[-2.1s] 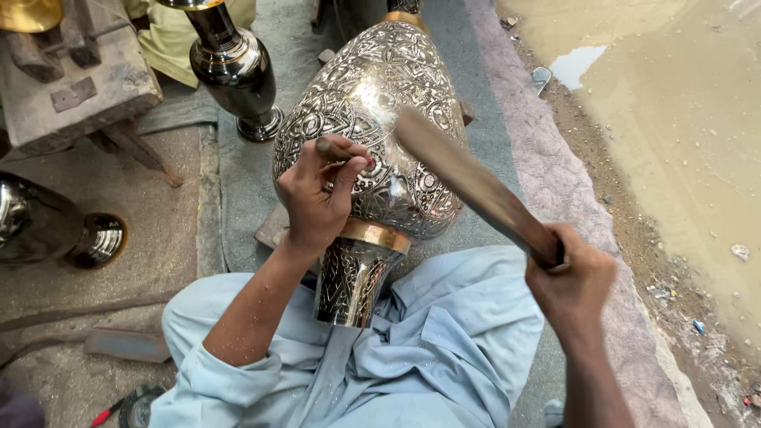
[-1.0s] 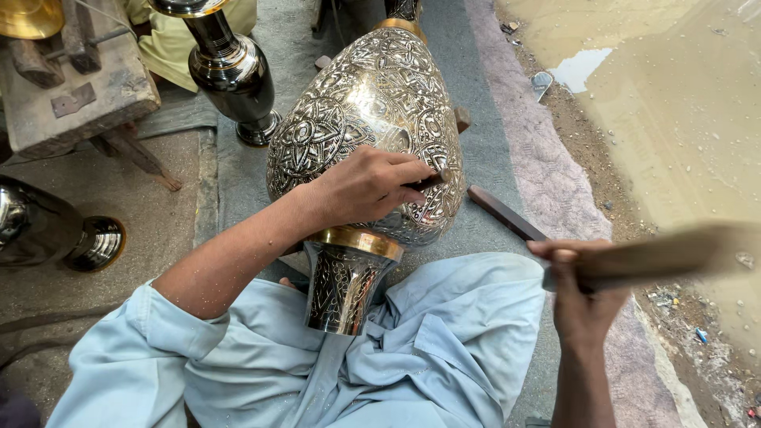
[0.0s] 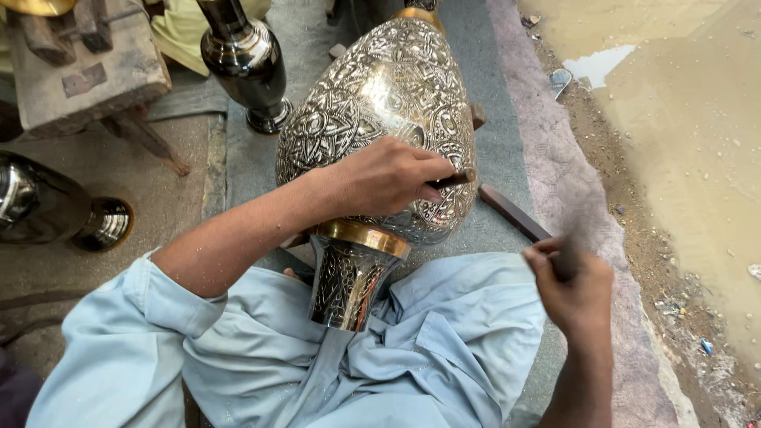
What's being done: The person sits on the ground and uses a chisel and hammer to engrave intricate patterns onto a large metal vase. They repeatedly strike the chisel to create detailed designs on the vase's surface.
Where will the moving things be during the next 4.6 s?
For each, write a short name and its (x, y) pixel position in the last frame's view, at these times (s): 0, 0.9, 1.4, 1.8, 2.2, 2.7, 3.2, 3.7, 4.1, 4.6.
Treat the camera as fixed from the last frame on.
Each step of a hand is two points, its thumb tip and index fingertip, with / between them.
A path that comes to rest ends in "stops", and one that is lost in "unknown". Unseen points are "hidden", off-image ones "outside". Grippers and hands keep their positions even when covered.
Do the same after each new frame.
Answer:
small metal chisel: (449, 181) (447, 178) (449, 179) (450, 185) (453, 186) (453, 189) (456, 194) (456, 197) (457, 203) (381, 104)
flat wooden striking stick: (573, 238) (537, 215) (555, 228) (572, 248) (556, 246) (517, 237) (621, 266) (585, 261) (533, 271) (530, 300)
left hand: (440, 197)/(437, 181) (438, 199)/(441, 178) (438, 201)/(434, 179) (439, 204)/(437, 183) (437, 204)/(434, 183) (439, 206)/(444, 187) (436, 207)/(446, 189) (438, 212)/(458, 195) (435, 214)/(436, 192) (400, 124)/(383, 124)
right hand: (520, 254)/(529, 244) (531, 251)/(538, 244) (516, 252)/(521, 247) (513, 261)/(521, 255) (511, 258)/(521, 255) (519, 259)/(530, 258) (514, 265)/(519, 262) (506, 263)/(517, 253) (518, 272)/(530, 258) (474, 293)/(483, 286)

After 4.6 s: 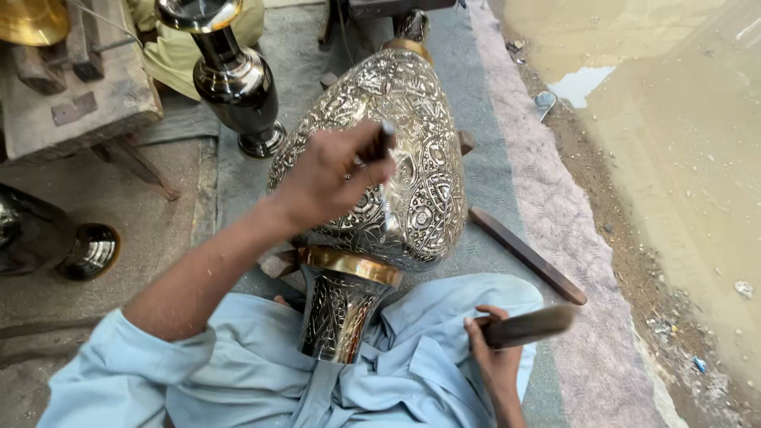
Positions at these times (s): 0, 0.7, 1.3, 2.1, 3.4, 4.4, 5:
small metal chisel: (377, 145) (430, 237) (430, 241) (431, 240) (430, 238) (436, 235) (443, 240)
flat wooden striking stick: (526, 328) (589, 277) (525, 265) (519, 237) (542, 281) (579, 254) (508, 274)
left hand: (395, 164)/(379, 163) (426, 252)/(432, 228) (427, 255)/(426, 236) (428, 254)/(431, 234) (428, 255)/(430, 234) (431, 253)/(436, 230) (430, 252)/(434, 236)
right hand: (470, 321)/(479, 313) (533, 310)/(549, 318) (526, 307)/(527, 292) (523, 300)/(530, 285) (519, 300)/(521, 286) (503, 290)/(514, 283) (501, 293)/(507, 281)

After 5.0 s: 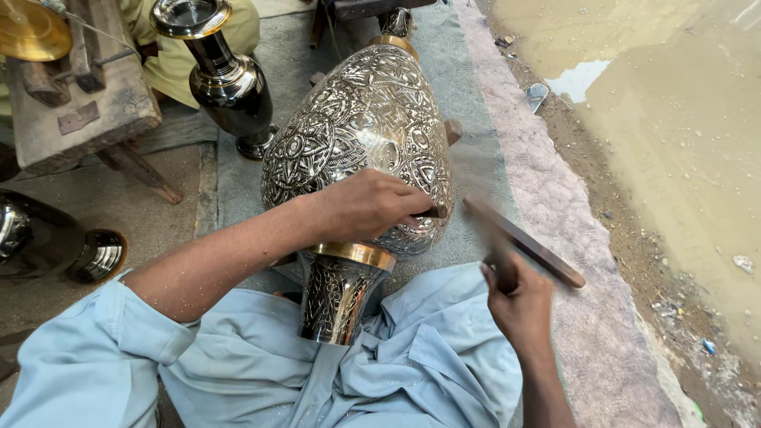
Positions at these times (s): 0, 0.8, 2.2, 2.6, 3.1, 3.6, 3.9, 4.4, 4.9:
large engraved metal vase: (358, 164) (358, 164) (358, 164) (358, 164) (358, 164) (358, 164) (358, 164) (368, 182) (376, 186)
small metal chisel: (428, 212) (437, 213) hidden (205, 203) (257, 254) (260, 255) (258, 257) (249, 240) (240, 222)
flat wooden striking stick: (497, 247) (518, 239) (501, 224) (482, 245) (412, 306) (323, 345) (324, 349) (349, 337) (574, 213)
wooden vase support stand: hidden hidden hidden (260, 249) (280, 253) (271, 253) (267, 255) (282, 268) (287, 273)
left hand: (416, 225)/(419, 209) (419, 227)/(421, 209) (386, 202)/(419, 202) (213, 204)/(212, 193) (269, 251)/(268, 250) (271, 246)/(284, 259) (270, 248)/(280, 260) (289, 268)/(285, 298) (256, 210)/(263, 214)
right hand: (491, 267)/(496, 254) (487, 268)/(492, 260) (489, 277)/(504, 271) (468, 296)/(480, 303) (398, 345)/(415, 343) (353, 354)/(368, 336) (358, 349)/(362, 334) (394, 356)/(395, 337) (501, 261)/(502, 269)

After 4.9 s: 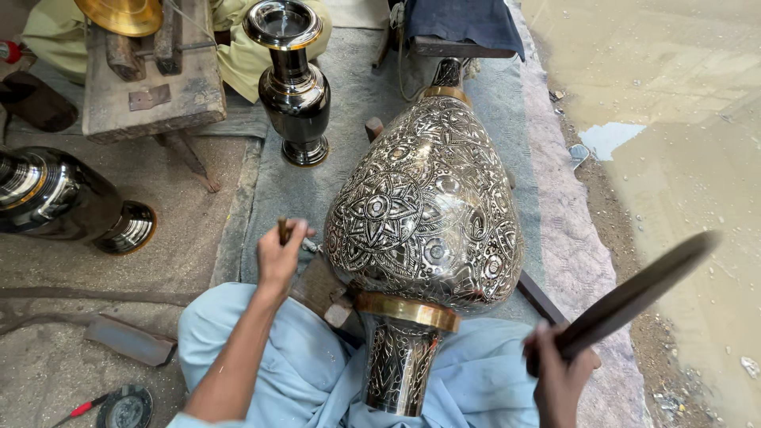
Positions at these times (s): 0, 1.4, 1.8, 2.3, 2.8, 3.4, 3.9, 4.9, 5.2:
small metal chisel: (284, 232) hidden hidden (326, 196) (280, 215) (283, 202) (285, 190) (432, 275) hidden
flat wooden striking stick: (624, 303) (626, 220) (611, 191) (579, 243) (645, 296) (601, 184) (615, 235) (594, 373) (459, 281)
left hand: (303, 224)/(307, 227) (356, 201)/(373, 210) (360, 195)/(377, 215) (340, 184)/(335, 215) (293, 197)/(294, 200) (345, 188)/(360, 214) (291, 193)/(284, 174) (456, 275)/(440, 269) (438, 276)/(436, 268)
right hand: (536, 330)/(536, 339) (552, 245)/(551, 255) (541, 233)/(536, 251) (521, 266)/(509, 260) (570, 293)/(568, 305) (540, 208)/(530, 222) (558, 257)/(560, 266) (605, 348)/(625, 339) (534, 294)/(566, 265)

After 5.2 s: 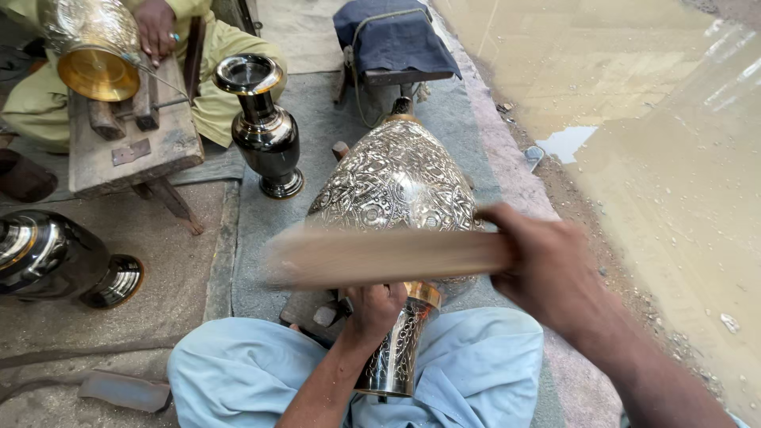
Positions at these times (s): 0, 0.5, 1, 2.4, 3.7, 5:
flat wooden striking stick: (404, 256) (433, 268) (468, 261) (474, 272) (485, 261) (502, 273)
right hand: (464, 255)/(484, 226) (503, 268)/(497, 242) (509, 269)/(504, 249) (515, 275)/(506, 245) (516, 277)/(529, 263) (498, 321)/(512, 323)

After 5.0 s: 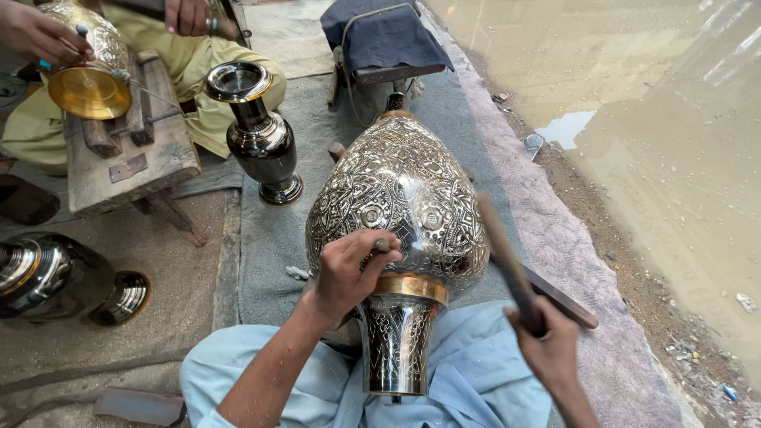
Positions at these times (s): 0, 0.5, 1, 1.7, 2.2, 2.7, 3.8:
flat wooden striking stick: (509, 264) (450, 269) (450, 250) (478, 245) (461, 245) (457, 266) (487, 244)
left hand: (397, 248)/(389, 239) (407, 254)/(400, 243) (403, 253)/(401, 243) (409, 256)/(400, 243) (411, 256)/(405, 242) (397, 260)/(405, 245) (404, 251)/(394, 243)
right hand: (507, 313)/(522, 314) (548, 283)/(538, 262) (535, 285)/(521, 258) (526, 271)/(517, 245) (538, 280)/(521, 256) (544, 292)/(530, 270) (529, 282)/(520, 253)

